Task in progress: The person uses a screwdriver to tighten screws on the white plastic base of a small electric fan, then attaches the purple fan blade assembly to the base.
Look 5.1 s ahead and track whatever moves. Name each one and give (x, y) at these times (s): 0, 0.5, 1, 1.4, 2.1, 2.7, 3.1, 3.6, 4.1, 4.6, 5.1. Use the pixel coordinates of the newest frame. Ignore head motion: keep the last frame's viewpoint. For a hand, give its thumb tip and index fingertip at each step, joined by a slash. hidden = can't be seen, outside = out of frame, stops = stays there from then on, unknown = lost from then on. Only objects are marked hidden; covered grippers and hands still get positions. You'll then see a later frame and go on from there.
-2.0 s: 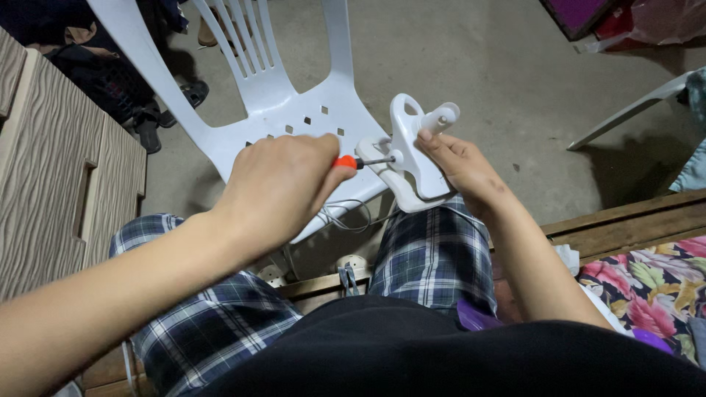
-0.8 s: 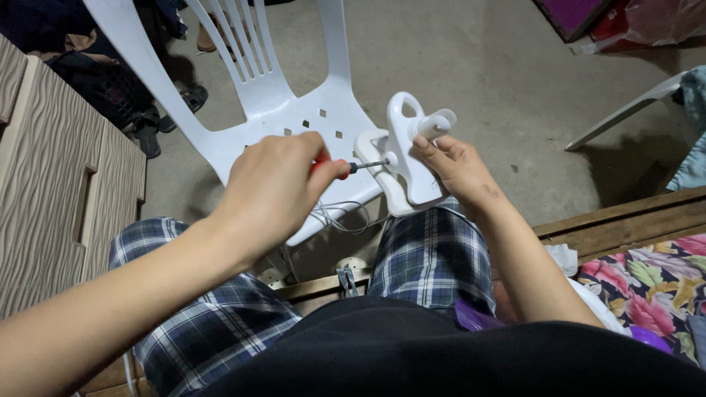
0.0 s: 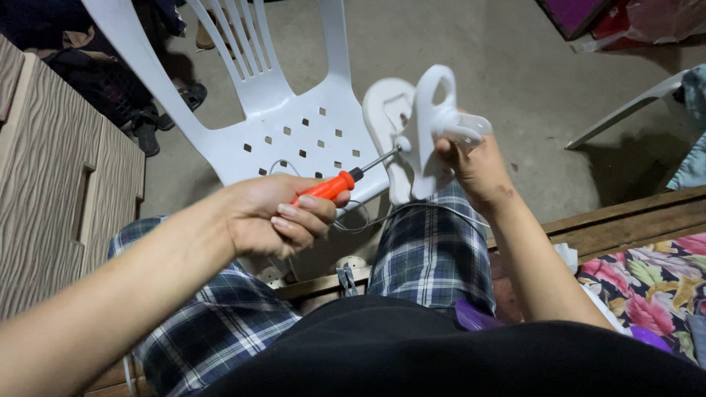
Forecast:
orange-handled screwdriver: (340, 183) (337, 175) (349, 175) (332, 182) (337, 174) (339, 163) (338, 172) (351, 163) (344, 168) (346, 174) (335, 163)
white plastic fan clip base: (420, 135) (412, 146) (410, 164) (406, 155) (408, 156) (414, 146) (415, 142) (413, 151) (417, 154) (432, 134) (410, 148)
left hand: (329, 186)/(346, 196) (339, 161)/(317, 199) (349, 187)/(330, 176) (326, 165)/(327, 191) (331, 188)/(333, 162) (341, 175)/(325, 157) (341, 164)/(341, 177) (351, 172)/(340, 157) (358, 176)/(341, 157) (337, 165)/(351, 188) (349, 172)/(328, 163)
right hand: (440, 143)/(431, 128) (427, 137)/(423, 146) (416, 143)/(410, 169) (424, 143)/(416, 145) (427, 145)/(413, 153) (434, 137)/(424, 141) (434, 136)/(428, 137) (426, 128)/(410, 149) (432, 133)/(416, 150) (466, 148)/(450, 132) (426, 139)/(419, 137)

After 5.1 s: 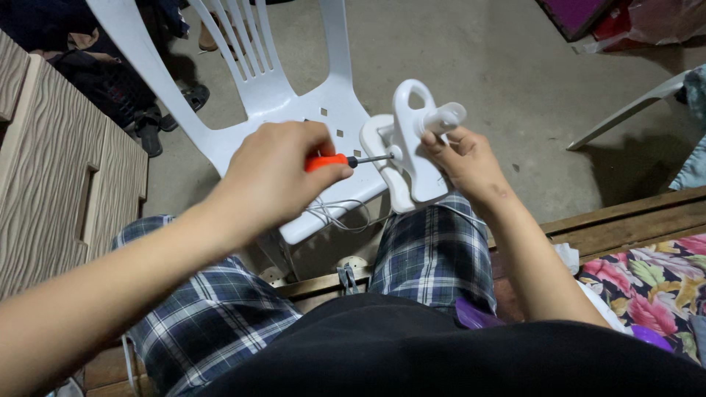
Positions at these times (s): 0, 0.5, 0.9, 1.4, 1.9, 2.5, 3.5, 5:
orange-handled screwdriver: (335, 162) (336, 175) (337, 181) (340, 162) (334, 161) (330, 174) (349, 160) (347, 162)
white plastic fan clip base: (410, 148) (409, 155) (412, 144) (407, 150) (408, 152) (420, 129) (411, 157) (412, 152)
left hand: (350, 171)/(328, 162) (343, 189)/(316, 198) (341, 161)/(352, 201) (349, 165)/(315, 181) (345, 175)/(318, 166) (324, 171)/(337, 191) (353, 175)/(325, 164) (346, 169)/(333, 161)
right hand: (427, 139)/(420, 137) (422, 140)/(413, 155) (431, 144)/(426, 143) (424, 138)/(415, 140) (420, 141)/(414, 154) (442, 149)/(436, 106) (420, 133)/(410, 157) (426, 131)/(412, 149)

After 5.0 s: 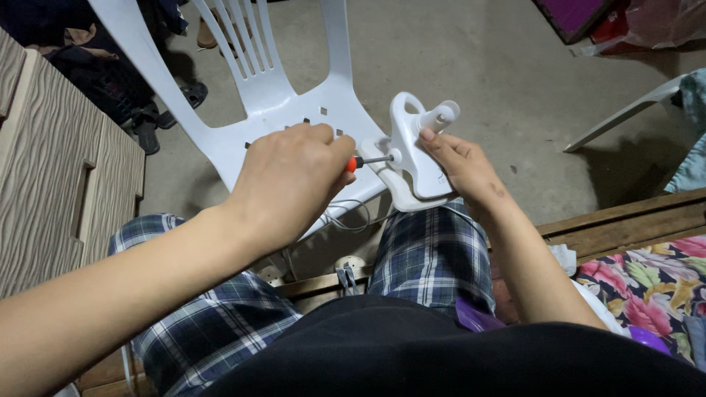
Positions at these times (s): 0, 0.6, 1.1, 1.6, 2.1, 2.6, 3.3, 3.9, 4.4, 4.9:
orange-handled screwdriver: (350, 164) (339, 170) (344, 178) (339, 166) (334, 180) (331, 205) (325, 178) (329, 188) (323, 201) (334, 177)
white plastic fan clip base: (413, 154) (412, 147) (425, 133) (410, 153) (403, 166) (397, 147) (394, 162) (392, 163) (389, 154) (396, 165)
left hand: (348, 172)/(335, 164) (352, 184)/(338, 201) (343, 158)/(355, 195) (350, 182)/(324, 169) (345, 192)/(325, 185) (329, 193)/(359, 219) (330, 192)/(313, 179) (333, 191)/(319, 213) (319, 185)/(336, 218) (326, 177)/(324, 169)
right hand: (427, 133)/(413, 151) (432, 134)/(423, 136) (456, 145)/(442, 133) (427, 133)/(409, 149) (413, 147)/(408, 167) (421, 152)/(411, 130) (403, 138)/(395, 156) (397, 160)/(396, 149) (403, 158)/(396, 147) (404, 151)/(406, 166)

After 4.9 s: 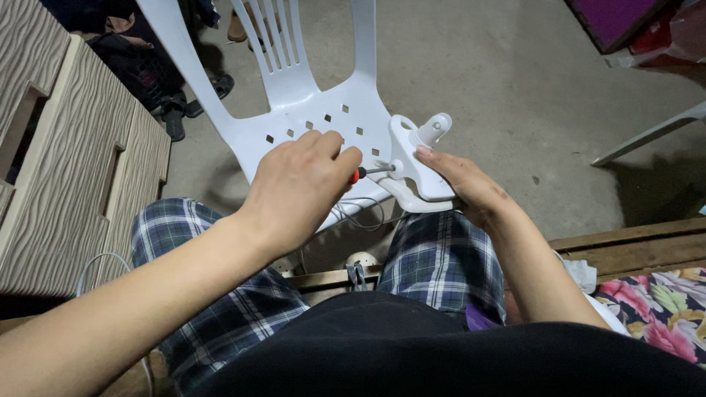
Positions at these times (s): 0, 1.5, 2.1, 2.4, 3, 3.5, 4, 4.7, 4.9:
orange-handled screwdriver: (353, 175) (357, 176) (346, 190) (346, 191) (356, 179) (351, 188) (359, 197) (358, 185) (357, 186)
white plastic fan clip base: (415, 167) (413, 165) (411, 154) (419, 150) (408, 163) (415, 151) (424, 142) (416, 157) (411, 162)
left hand: (345, 174)/(344, 167) (337, 185)/(338, 181) (359, 181)/(362, 210) (346, 173)/(368, 206) (364, 190)/(327, 201) (358, 172)/(378, 200) (372, 177)/(357, 214) (382, 190)/(344, 226) (377, 194)/(336, 223)
right hand: (424, 153)/(425, 169) (415, 167)/(410, 163) (419, 171)/(426, 143) (425, 179)/(428, 129) (410, 167)/(412, 157) (418, 171)/(425, 127) (429, 161)/(434, 144) (422, 147)/(416, 147) (419, 151)/(412, 149)

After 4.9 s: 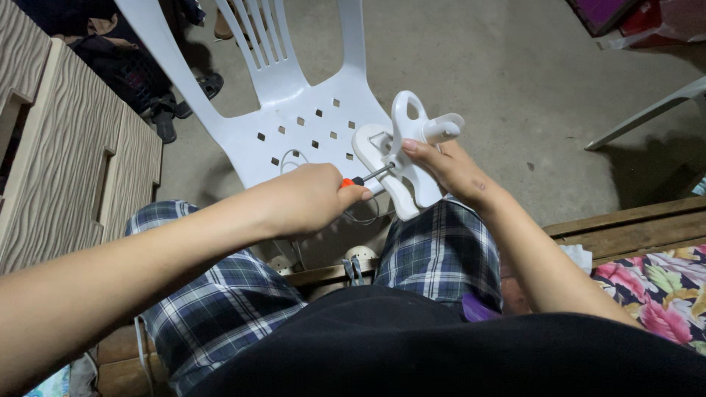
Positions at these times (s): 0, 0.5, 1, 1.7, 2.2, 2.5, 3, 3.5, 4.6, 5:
orange-handled screwdriver: (347, 183) (345, 196) (339, 185) (352, 115) (400, 124) (395, 118) (402, 132) (398, 137) (387, 176) (389, 195)
white plastic fan clip base: (403, 157) (396, 177) (397, 168) (417, 165) (458, 172) (464, 153) (464, 163) (459, 166) (452, 163) (443, 175)
small metal screw: hidden hidden hidden hidden hidden hidden hidden hidden (510, 151) (484, 163)
left hand: (369, 191)/(329, 222) (355, 212)/(325, 219) (349, 204)/(319, 202) (384, 128)/(375, 138) (427, 146)/(416, 143) (421, 133)/(415, 132) (429, 146)/(418, 143) (422, 151)/(414, 151) (418, 173)/(405, 171) (419, 197)/(405, 197)
right hand: (409, 146)/(404, 143) (392, 161)/(396, 175) (396, 149)/(393, 172) (419, 209)/(429, 129) (478, 212)/(506, 107) (608, 221)/(601, 199) (569, 239)/(574, 234) (559, 233)/(564, 237) (513, 157)/(499, 157) (482, 172)/(479, 172)

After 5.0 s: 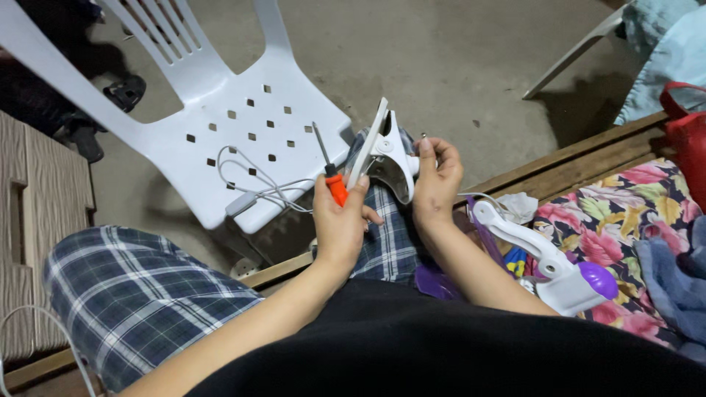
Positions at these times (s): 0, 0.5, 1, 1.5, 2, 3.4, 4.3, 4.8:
orange-handled screwdriver: (334, 182) (341, 208) (341, 127) (352, 134) (346, 132) (351, 162) (351, 161) (312, 150)
white plastic fan clip base: (385, 152) (389, 173) (383, 179) (383, 183) (382, 178) (382, 172) stops
small metal screw: (424, 135) (416, 140) (406, 142) (393, 145) hidden (372, 167) stops
left hand: (363, 178)/(351, 181) (361, 209)/(356, 214) (378, 128)/(383, 122) (386, 149)/(385, 141) (380, 143)/(376, 142) (371, 168)/(361, 167) (366, 173)/(357, 163) (335, 162)/(315, 164)
right hand: (423, 143)/(421, 144) (419, 145)/(419, 145) (407, 147)/(409, 146) (401, 149)/(401, 148) (384, 181)/(398, 151) stops

